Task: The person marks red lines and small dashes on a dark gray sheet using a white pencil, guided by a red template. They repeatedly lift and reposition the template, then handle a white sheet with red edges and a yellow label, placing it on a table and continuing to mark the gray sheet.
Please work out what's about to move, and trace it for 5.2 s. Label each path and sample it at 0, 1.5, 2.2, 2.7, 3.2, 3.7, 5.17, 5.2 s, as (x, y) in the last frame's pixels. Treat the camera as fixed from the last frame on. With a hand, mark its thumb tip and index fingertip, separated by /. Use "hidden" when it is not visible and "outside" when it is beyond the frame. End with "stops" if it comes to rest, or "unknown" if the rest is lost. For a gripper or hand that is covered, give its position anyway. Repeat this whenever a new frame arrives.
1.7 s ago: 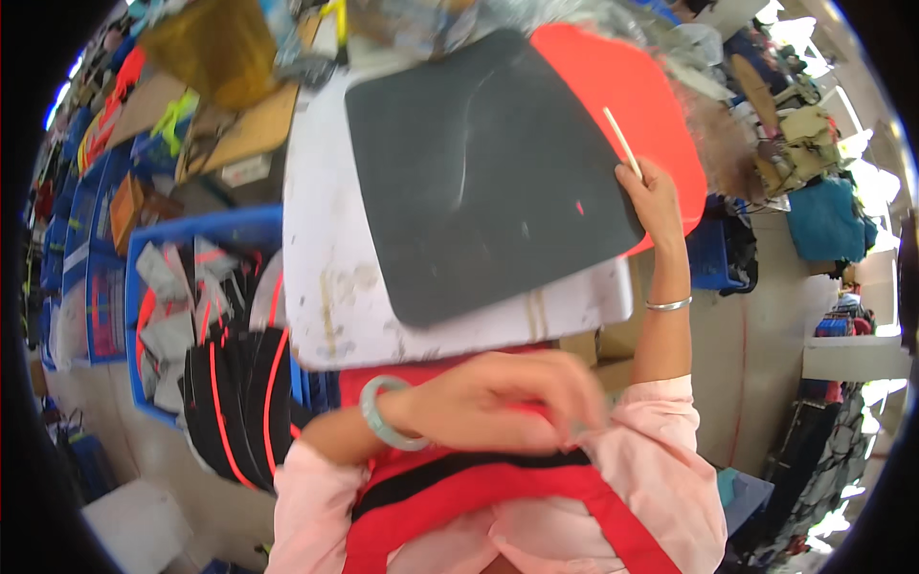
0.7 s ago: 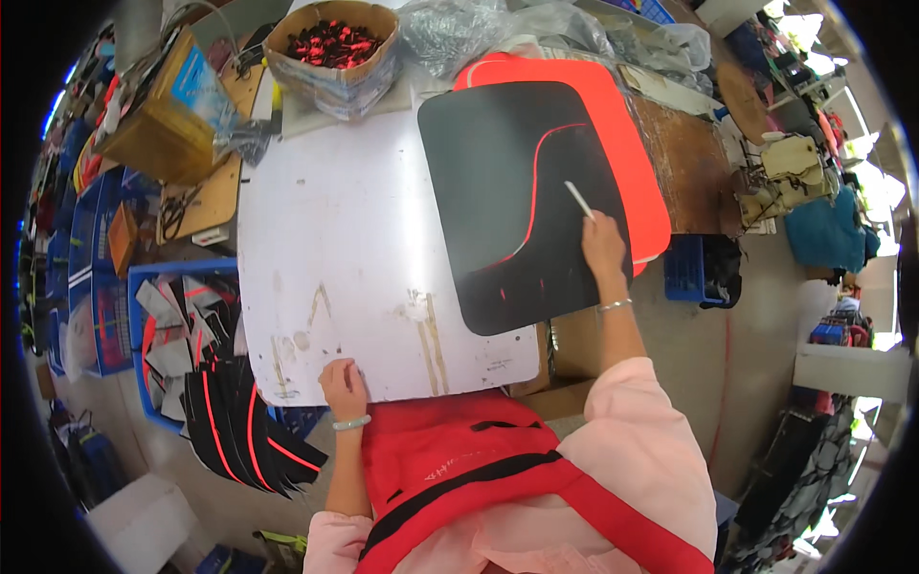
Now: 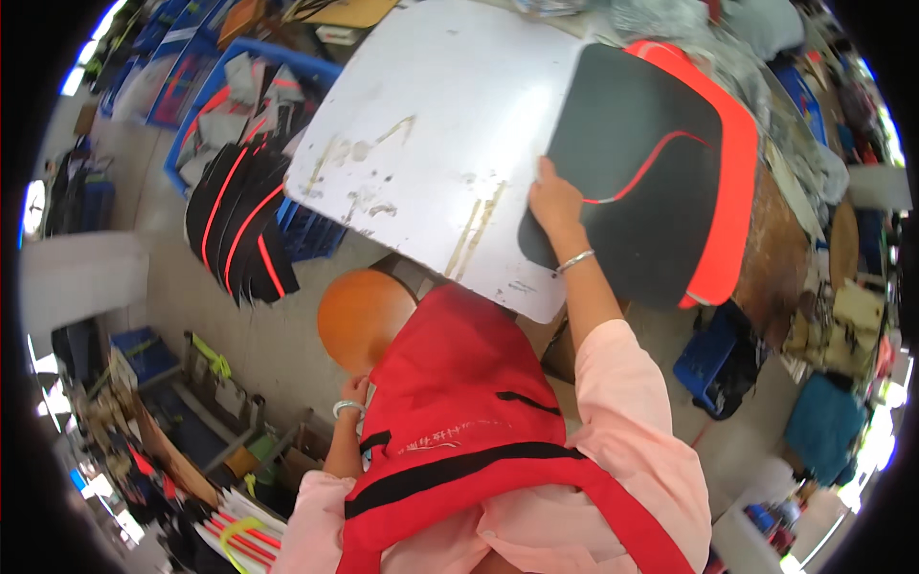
yellow label ribbon: hidden (233, 560) (233, 560) (237, 567) outside outside outside outside
left hand: (367, 376)/(365, 375) (288, 530)/(284, 520) (286, 557)/(286, 548) (281, 567)/(279, 556) (276, 568)/(272, 559) outside/(284, 573) (265, 567)/(262, 567) (263, 566)/(261, 567)
right hand: (536, 183)/(545, 162) outside (233, 516)/(237, 511) (237, 530)/(242, 526) (231, 551)/(230, 547) (228, 551)/(232, 549) (250, 543)/(250, 550) (251, 543)/(250, 550)

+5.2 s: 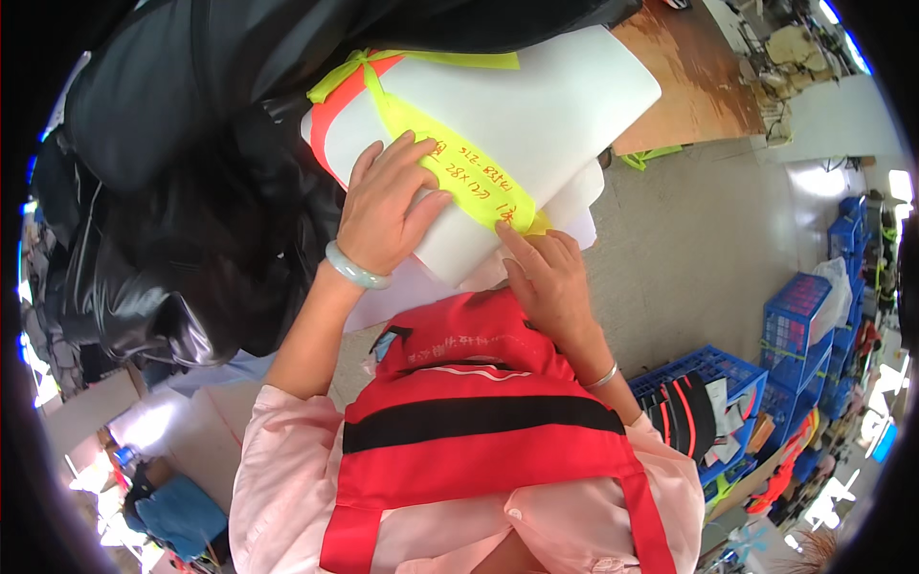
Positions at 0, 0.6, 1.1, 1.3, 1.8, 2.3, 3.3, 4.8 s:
stack of red fabric sheets with white backing: (488, 146) (494, 144) (480, 128) (482, 123) (488, 130) (496, 136) (506, 151) (387, 268)
yellow label ribbon: (462, 169) (462, 181) (477, 169) (480, 159) stops
left hand: (437, 198)/(437, 172) (467, 213)/(459, 160) (486, 215)/(445, 137) (493, 211)/(443, 137) (496, 214)/(437, 140) (496, 232)/(468, 160) (438, 294)/(491, 273) (330, 354)/(336, 311)
right hand: (519, 262)/(505, 229) (537, 243)/(528, 221) (549, 223)/(545, 232) (553, 207)/(550, 223) (578, 169)/(564, 185) (587, 144)/(557, 149) (607, 138)/(584, 131) (599, 205)/(595, 208)

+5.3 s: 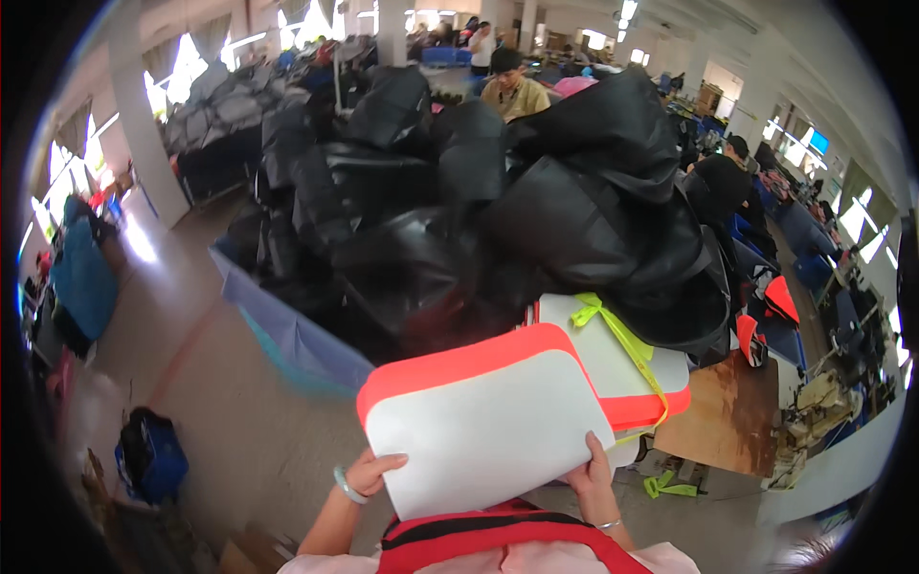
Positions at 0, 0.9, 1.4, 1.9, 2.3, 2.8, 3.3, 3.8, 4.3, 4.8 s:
stack of red fabric sheets with white backing: (485, 419) outside outside hidden hidden hidden hidden hidden hidden hidden
left hand: (402, 460)/(409, 437) outside unknown
right hand: (591, 432)/(578, 421) (362, 527)/(364, 530) outside outside unknown

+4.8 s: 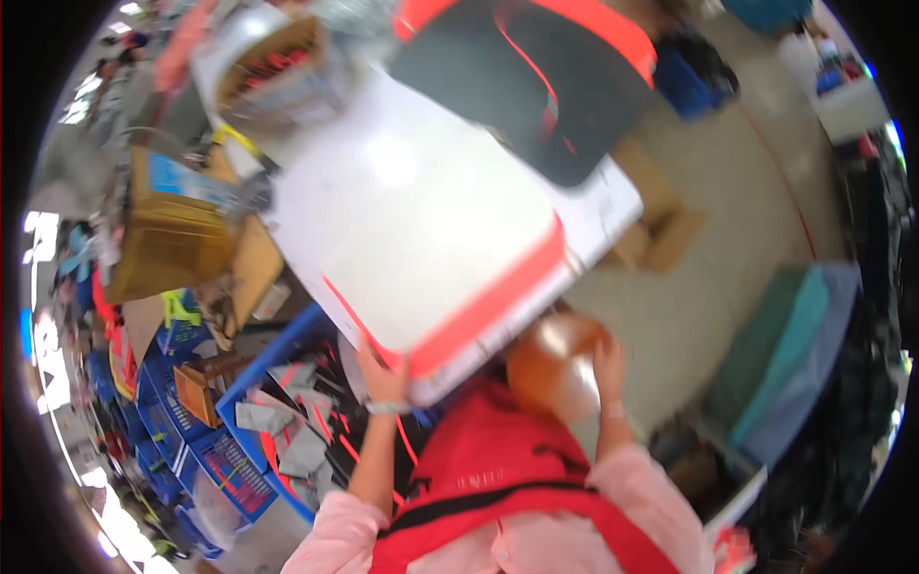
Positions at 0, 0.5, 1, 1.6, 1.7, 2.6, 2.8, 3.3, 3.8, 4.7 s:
white pencil: (480, 125) (480, 125) (480, 125) (480, 125) (480, 125) (499, 116) (517, 185) (535, 213) (481, 274) (348, 95)
stack of red fabric sheets with white backing: (442, 258) (442, 258) (442, 258) (442, 258) (442, 258) (449, 247) (449, 249) (454, 251) (447, 254) (410, 207)
round wooden stool: (557, 364) (572, 353) (587, 357) (600, 343) (600, 343) hidden hidden hidden hidden hidden
left hand: (409, 354)/(361, 332) (454, 362)/(435, 318) (438, 342)/(432, 314) (456, 352)/(444, 308) (456, 355)/(445, 312) (420, 339)/(413, 313) (406, 320)/(402, 308) (404, 310)/(400, 305) (420, 328)/(414, 311) (367, 257)/(329, 264)
right hand: (598, 338)/(602, 336) (606, 366)/(596, 367) (616, 366)/(613, 364) (538, 157)/(539, 150) (504, 130)/(506, 125) (518, 134)/(512, 133) (531, 203)/(523, 193) (552, 226)/(543, 216) (507, 258)/(493, 253) (372, 86)/(365, 86)

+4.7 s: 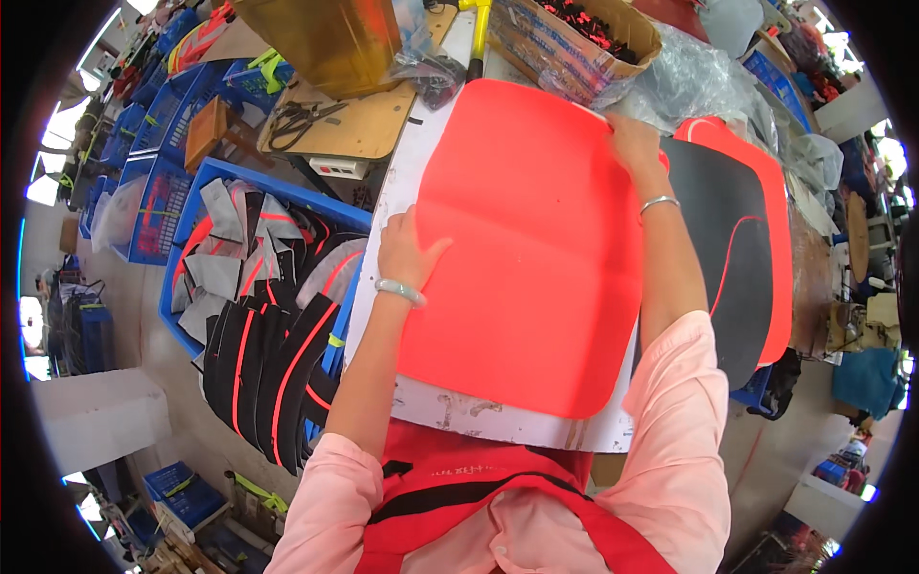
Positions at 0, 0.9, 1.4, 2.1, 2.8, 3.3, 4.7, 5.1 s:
white pencil: (592, 115) (678, 186) (650, 335) (635, 330) (577, 150) (531, 121) (676, 202) (655, 185)
stack of red fabric sheets with white backing: (520, 247) (524, 273) (520, 300) (520, 298) (519, 273) (512, 276) (515, 273) (504, 277)
left hand: (447, 242)/(413, 206) (437, 245)/(404, 214) (436, 230)/(405, 196) (439, 267)/(419, 226) (433, 417)/(406, 367) (435, 423)/(408, 379) (415, 161)/(407, 158) (394, 165)/(388, 165)
right hand: (613, 133)/(607, 125) (677, 201)/(674, 205) (638, 347)/(637, 340) (621, 345)/(638, 330) (597, 164)/(592, 146) (550, 130)/(544, 124) (665, 208)/(656, 204) (638, 197)/(632, 191)

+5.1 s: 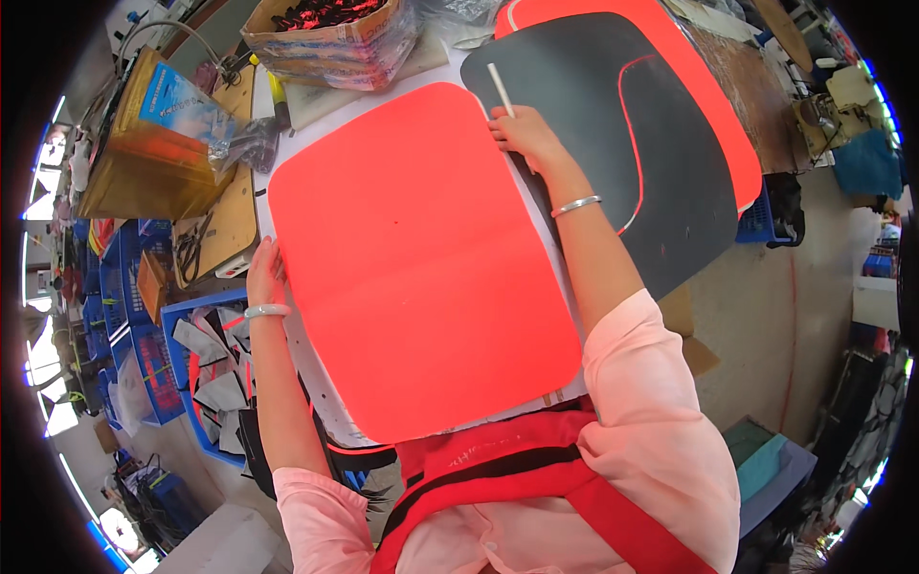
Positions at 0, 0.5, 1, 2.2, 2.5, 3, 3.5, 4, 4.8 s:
white pencil: (503, 95) (503, 90) (487, 88) (584, 305) (575, 306) (608, 325) (522, 390) (489, 408) (454, 454)
stack of red fabric sheets with white backing: (424, 265) (421, 263) (420, 257) (426, 300) (427, 329) (426, 338) stops
left hand: (267, 239)/(270, 237) (263, 224)/(270, 226) (265, 210)/(279, 216) (331, 400)/(325, 381) (325, 400)/(324, 380) (327, 414)/(323, 394) (413, 418)/(385, 386) (420, 420)/(397, 387) (318, 435)/(318, 401)
right hand: (492, 119)/(490, 115) (491, 117)/(490, 120) (489, 115)/(486, 117) (581, 328)/(569, 303) (577, 332)/(568, 304) (591, 354)/(582, 327) (534, 390)/(519, 371) (503, 406)/(480, 390) (446, 454)/(420, 433)

